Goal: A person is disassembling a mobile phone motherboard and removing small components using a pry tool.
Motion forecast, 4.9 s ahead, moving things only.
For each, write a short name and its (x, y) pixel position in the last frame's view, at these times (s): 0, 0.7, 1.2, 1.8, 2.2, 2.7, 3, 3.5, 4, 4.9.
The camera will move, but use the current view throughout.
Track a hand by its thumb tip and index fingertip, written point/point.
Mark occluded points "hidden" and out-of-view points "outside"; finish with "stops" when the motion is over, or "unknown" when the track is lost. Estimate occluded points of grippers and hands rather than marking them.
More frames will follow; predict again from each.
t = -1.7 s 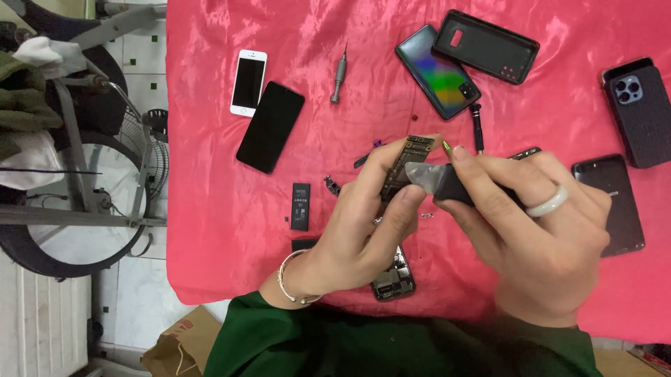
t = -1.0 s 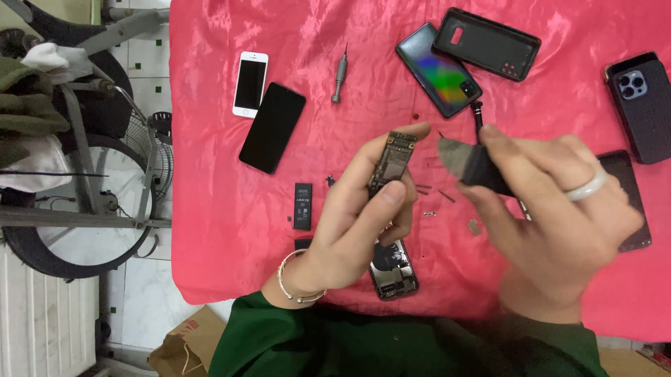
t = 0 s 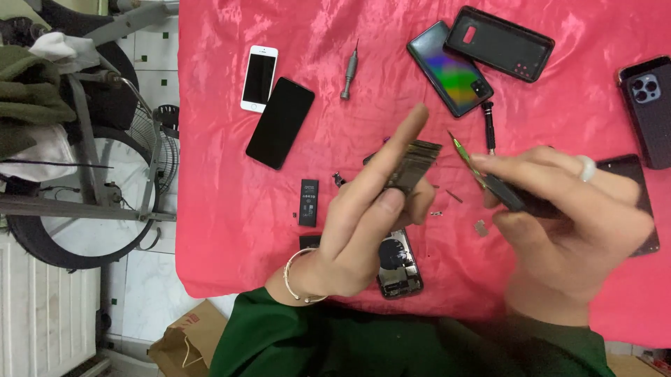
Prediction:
phone motherboard: (410, 171) (454, 185) (461, 180) (449, 182) (447, 182) (446, 188) (446, 189) (450, 180) (445, 179) (447, 184)
black-handled pry tool with metal blade: (511, 197) (554, 164) (556, 180) (543, 194) (543, 191) (544, 191) (544, 192) (535, 190) (537, 200) (559, 205)
left hand: (396, 192)/(413, 112) (446, 213)/(446, 134) (436, 205)/(427, 167) (420, 207)/(409, 167) (416, 212)/(405, 172) (400, 200)/(404, 175) (400, 197)/(401, 174) (399, 187)/(400, 172) (388, 172)/(388, 163) (414, 196)/(394, 166)
right hand: (493, 192)/(482, 156) (493, 166)/(491, 174) (505, 181)/(499, 177) (488, 188)/(482, 193) (480, 192)/(482, 169) (487, 197)/(470, 174) (487, 194)/(469, 171) (483, 182)/(473, 179) (473, 187)/(477, 172) (494, 198)/(483, 162)

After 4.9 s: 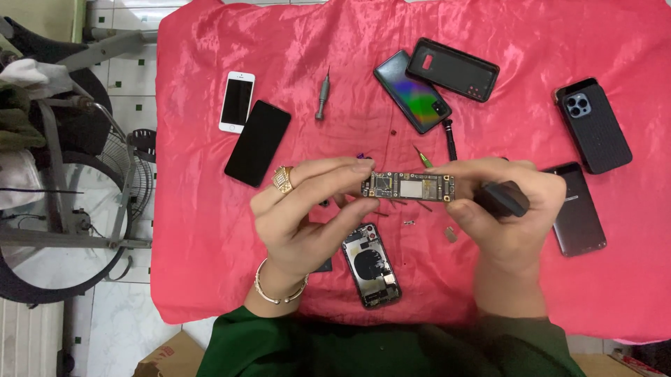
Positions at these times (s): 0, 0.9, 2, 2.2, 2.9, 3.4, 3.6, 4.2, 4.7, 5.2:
phone motherboard: (408, 186) (397, 193) (386, 186) (387, 185) (384, 183) (382, 181) (383, 181) (407, 199) (412, 198) (408, 196)
black-handled pry tool with metal blade: (500, 200) (486, 215) (442, 215) (444, 218) (441, 209) (440, 203) (447, 203) (480, 195) (487, 188) (483, 187)
left hand: (380, 198)/(361, 172) (389, 202)/(382, 174) (376, 187)/(390, 171) (373, 185)/(390, 171) (370, 188)/(377, 168) (368, 190)/(375, 170) (367, 192)/(365, 158) (399, 217)/(389, 184) (402, 219)/(386, 182) (396, 215)/(380, 185)
right hand: (448, 197)/(438, 168) (435, 198)/(435, 191) (423, 217)/(423, 189) (422, 222)/(425, 192) (421, 213)/(421, 188) (429, 206)/(414, 189) (427, 206)/(415, 191) (434, 205)/(440, 182) (447, 203)/(445, 172) (447, 204)/(439, 163)

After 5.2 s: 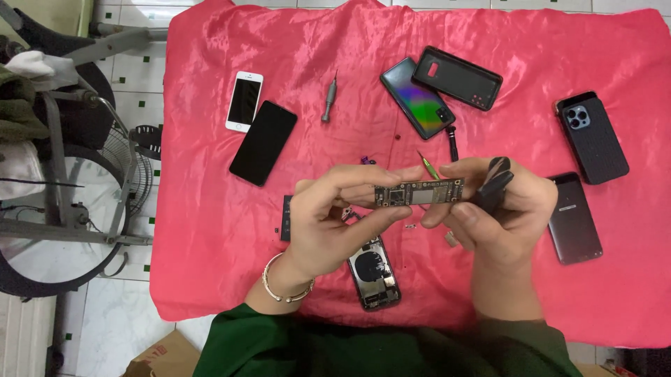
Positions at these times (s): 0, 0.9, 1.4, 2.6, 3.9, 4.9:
phone motherboard: (418, 194) (422, 205) (415, 192) (383, 181) (388, 180) (382, 179)
black-handled pry tool with metal blade: (492, 187) (499, 201) (482, 190) (432, 201) (433, 200) (424, 197)
left hand: (407, 212)/(394, 182) (410, 223)/(394, 194) (414, 202)/(423, 171) (393, 190)/(404, 152) (401, 194)/(409, 156) (392, 191)/(404, 152)
right hand: (456, 204)/(449, 164) (457, 217)/(456, 181) (442, 183)/(445, 160) (416, 216)/(430, 164) (412, 205)/(425, 161) (404, 206)/(419, 158)

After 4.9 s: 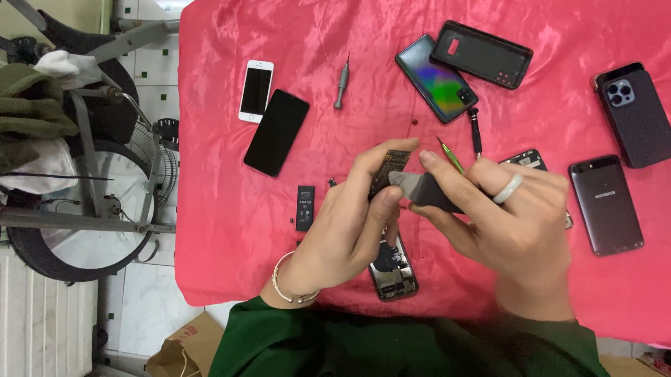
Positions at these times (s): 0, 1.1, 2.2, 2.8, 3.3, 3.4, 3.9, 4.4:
phone motherboard: (386, 175) (386, 177) (378, 199) (375, 201) (376, 196) (377, 194) (385, 193) (389, 197)
black-handled pry tool with metal blade: (433, 193) (434, 192) (468, 196) (441, 220) (432, 215) (432, 212) (436, 210) (441, 215)
left hand: (396, 188)/(410, 145) (394, 189)/(409, 153) (366, 220)/(377, 148) (364, 218)/(380, 157) (394, 221)/(377, 158) (393, 219)/(376, 157) (400, 217)/(393, 151) (408, 219)/(401, 152)
right hand: (412, 202)/(427, 151) (415, 201)/(428, 150) (479, 200)/(456, 180) (426, 233)/(432, 186) (421, 235)/(431, 177) (421, 235)/(431, 175) (425, 227)/(432, 176) (430, 233)/(433, 178)

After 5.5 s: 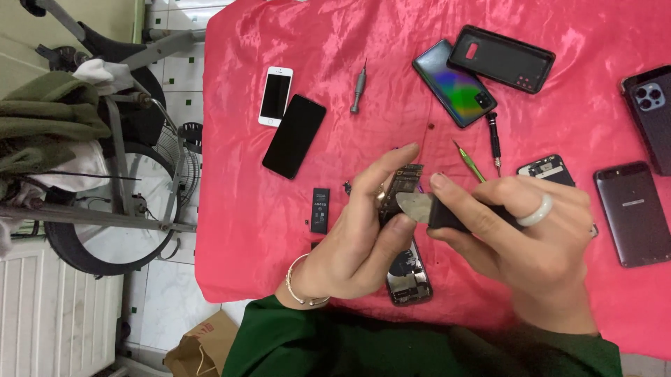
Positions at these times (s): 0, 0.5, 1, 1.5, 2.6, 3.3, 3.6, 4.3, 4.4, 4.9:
phone motherboard: (396, 193) (394, 189) (395, 194) (396, 190) (383, 186) (385, 191) (389, 186) (378, 204) (377, 204) (381, 197)
black-handled pry tool with metal blade: (443, 214) (439, 206) (440, 209) (439, 204) (428, 197) (430, 206) (437, 198) (457, 213) (453, 214) (427, 206)
left hand: (407, 220)/(403, 152) (402, 211)/(404, 154) (406, 215)/(413, 156) (404, 208)/(412, 150) (390, 206)/(405, 144) (391, 215)/(405, 143) (393, 206)/(411, 139) (381, 225)/(408, 157) (383, 224)/(406, 158) (396, 211)/(408, 167)
right hand: (433, 230)/(436, 182) (428, 220)/(435, 174) (432, 226)/(434, 179) (429, 221)/(437, 171) (418, 214)/(426, 167) (419, 222)/(425, 175) (431, 218)/(440, 160) (482, 209)/(465, 191) (471, 209)/(462, 193) (434, 206)/(442, 190)

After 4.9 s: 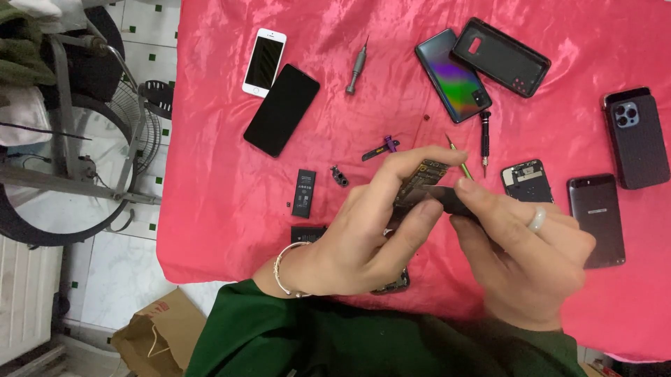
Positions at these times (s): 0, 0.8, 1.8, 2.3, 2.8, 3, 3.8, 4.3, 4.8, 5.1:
phone motherboard: (417, 186) (416, 187) (419, 186) (421, 180) (405, 170) (403, 177) (413, 185) (416, 182) (417, 185) (420, 185)
black-handled pry tool with metal blade: (449, 200) (447, 199) (447, 194) (443, 190) (513, 190) (515, 188) (454, 202) stops
left hand: (433, 203)/(452, 156) (436, 201)/(449, 157) (438, 198)/(455, 156) (437, 192)/(458, 150) (428, 189)/(443, 125) (420, 193)/(447, 129) (432, 206)/(451, 141) (434, 201)/(445, 141) (432, 200)/(446, 147) (435, 198)/(454, 148)
right hand: (454, 200)/(470, 184) (457, 201)/(466, 186) (453, 194)/(464, 178) (447, 191)/(453, 177) (509, 197)/(538, 168) (512, 188)/(542, 167) (455, 202)/(475, 185) (457, 203)/(473, 183) stops

